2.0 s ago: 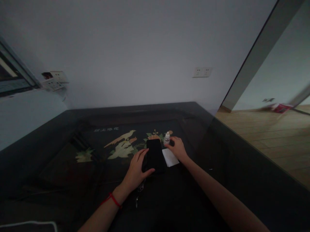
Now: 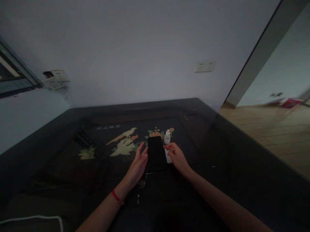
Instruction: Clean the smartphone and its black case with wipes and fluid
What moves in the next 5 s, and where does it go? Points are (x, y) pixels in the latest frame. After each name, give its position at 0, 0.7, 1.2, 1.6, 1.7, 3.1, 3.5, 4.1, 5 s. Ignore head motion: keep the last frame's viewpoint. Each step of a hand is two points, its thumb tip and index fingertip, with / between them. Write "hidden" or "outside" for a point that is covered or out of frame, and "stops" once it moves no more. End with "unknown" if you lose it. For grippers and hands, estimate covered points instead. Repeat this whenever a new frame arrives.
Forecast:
smartphone: (157, 153) (156, 153) (157, 153) (157, 153) (156, 153) (157, 152) (157, 151) (151, 157) (151, 163)
left hand: (146, 154)/(143, 143) (149, 158)/(147, 143) (149, 157)/(147, 144) (151, 157)/(149, 144) (151, 158)/(149, 145) (153, 161)/(151, 152) (150, 158)/(147, 146) (138, 155)/(138, 154) (139, 158)/(136, 158)
right hand: (169, 154)/(166, 149) (168, 156)/(165, 151) (167, 156)/(163, 150) (168, 156)/(163, 150) (168, 156)/(163, 151) (166, 153)/(164, 146) (165, 150)/(165, 143) (174, 164)/(169, 155) (177, 178)/(168, 169)

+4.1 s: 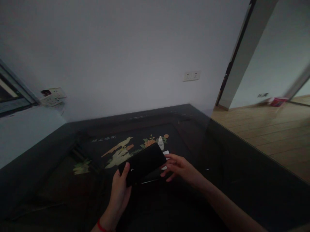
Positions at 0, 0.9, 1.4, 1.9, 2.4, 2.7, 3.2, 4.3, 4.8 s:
smartphone: (143, 164) (144, 170) (145, 170) (144, 171) (144, 171) (144, 171) (144, 174) (144, 179) (145, 179)
left hand: (130, 163)/(131, 162) (132, 165)/(130, 166) (133, 164)/(130, 167) (131, 165)/(128, 169) (131, 165)/(128, 169) (131, 163)/(128, 168) (132, 161)/(130, 165) (131, 167)/(128, 170) (133, 166)/(128, 172)
right hand: (164, 168)/(161, 160) (169, 183)/(161, 175) (169, 184)/(160, 175) (167, 185)/(159, 176) (166, 184)/(159, 176) (167, 184)/(159, 176) (167, 181)/(159, 175) stops

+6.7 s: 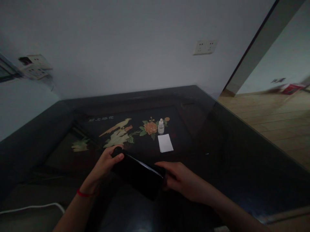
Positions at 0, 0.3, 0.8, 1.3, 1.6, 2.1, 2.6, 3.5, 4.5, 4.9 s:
smartphone: (139, 174) (141, 157) (148, 151) (152, 166) (155, 166) (156, 160) (140, 151) (142, 148) (145, 147) (149, 149)
black phone case: hidden hidden hidden (148, 162) (151, 154) (148, 153) (126, 146) (127, 148) (130, 147) (130, 147)
left hand: (125, 154)/(119, 156) (127, 144)/(125, 147) (132, 146)/(136, 139) (144, 159)/(149, 146) (144, 158)/(148, 145) (145, 162)/(143, 145) (132, 156)/(125, 139) (122, 146)/(117, 132) (129, 147)/(126, 140) (129, 148)/(126, 140)
right hand: (165, 179)/(152, 176) (168, 155)/(162, 148) (168, 150)/(168, 140) (169, 147)/(168, 142) (169, 148)/(166, 139) (155, 155)/(166, 132) (143, 146)/(151, 131) (141, 137)/(146, 128) (144, 138)/(148, 132) (157, 150)/(156, 139)

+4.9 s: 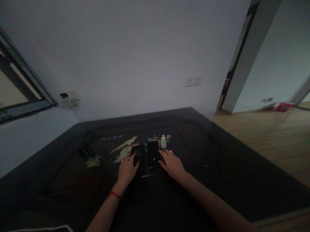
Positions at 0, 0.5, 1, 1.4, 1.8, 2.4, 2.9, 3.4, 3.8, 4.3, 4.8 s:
small white bottle cap: (163, 137) (163, 137) (164, 136) (164, 135) (164, 135) (164, 131) (170, 142) (168, 144) (169, 130) (163, 133) (163, 136)
left hand: (137, 161)/(135, 154) (160, 146)/(158, 140) (165, 143)/(163, 141) stops
right hand: (161, 160)/(160, 152) (169, 148)/(168, 148) (162, 137)/(162, 137) (163, 137)/(161, 137) (164, 136)/(161, 134) (163, 131)/(163, 131) (171, 141)/(171, 141) (168, 144)/(168, 145) (171, 130)/(170, 129) (163, 132)/(163, 132) (161, 137)/(164, 137)

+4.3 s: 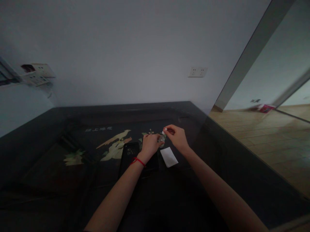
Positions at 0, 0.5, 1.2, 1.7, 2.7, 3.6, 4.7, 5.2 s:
black phone case: (129, 158) (129, 158) (129, 158) (130, 163) (159, 190) (156, 193) (158, 190) (159, 191)
white wipe: (169, 157) (169, 157) (166, 156) (168, 151) (172, 153) (155, 174) (169, 162) (162, 165)
left hand: (163, 142)/(161, 139) (163, 142)/(160, 139) (151, 139)/(146, 132) (125, 158)/(122, 153) (152, 176)/(158, 171) (151, 180)/(160, 184) (152, 177)/(164, 181) (152, 177)/(165, 181)
right hand: (164, 131)/(163, 130) (160, 135)/(163, 135) (166, 160)/(171, 152) (168, 150)/(169, 147) (171, 156)/(168, 151) (161, 175)/(152, 171) (170, 164)/(163, 157) (167, 169)/(158, 165)

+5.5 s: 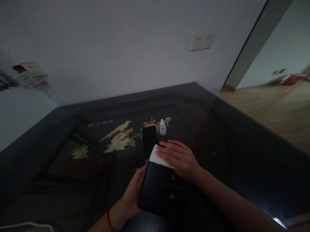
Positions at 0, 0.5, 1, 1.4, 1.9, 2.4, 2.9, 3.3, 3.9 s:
black phone case: (157, 180) (154, 166) (148, 163) (143, 165) (147, 170) (142, 165) (155, 185) (146, 170) (146, 168)
white wipe: (160, 157) (149, 192) (145, 203) (157, 173) (150, 173) (155, 164) (159, 154) (161, 152) (160, 157)
left hand: (150, 165)/(165, 169) (146, 162)/(152, 168) (140, 157)/(157, 163) (135, 157)/(150, 159) (139, 159)/(153, 159) (135, 156)/(148, 154) (147, 164)/(165, 170) (139, 158)/(154, 157) (138, 158)/(146, 153)
right hand: (165, 159)/(155, 156) (155, 190)/(145, 185) (150, 204)/(140, 199) (162, 176)/(152, 168) (157, 179)/(146, 171) (159, 170)/(150, 163) (167, 154)/(157, 149) (168, 155)/(158, 151) (164, 161)/(155, 157)

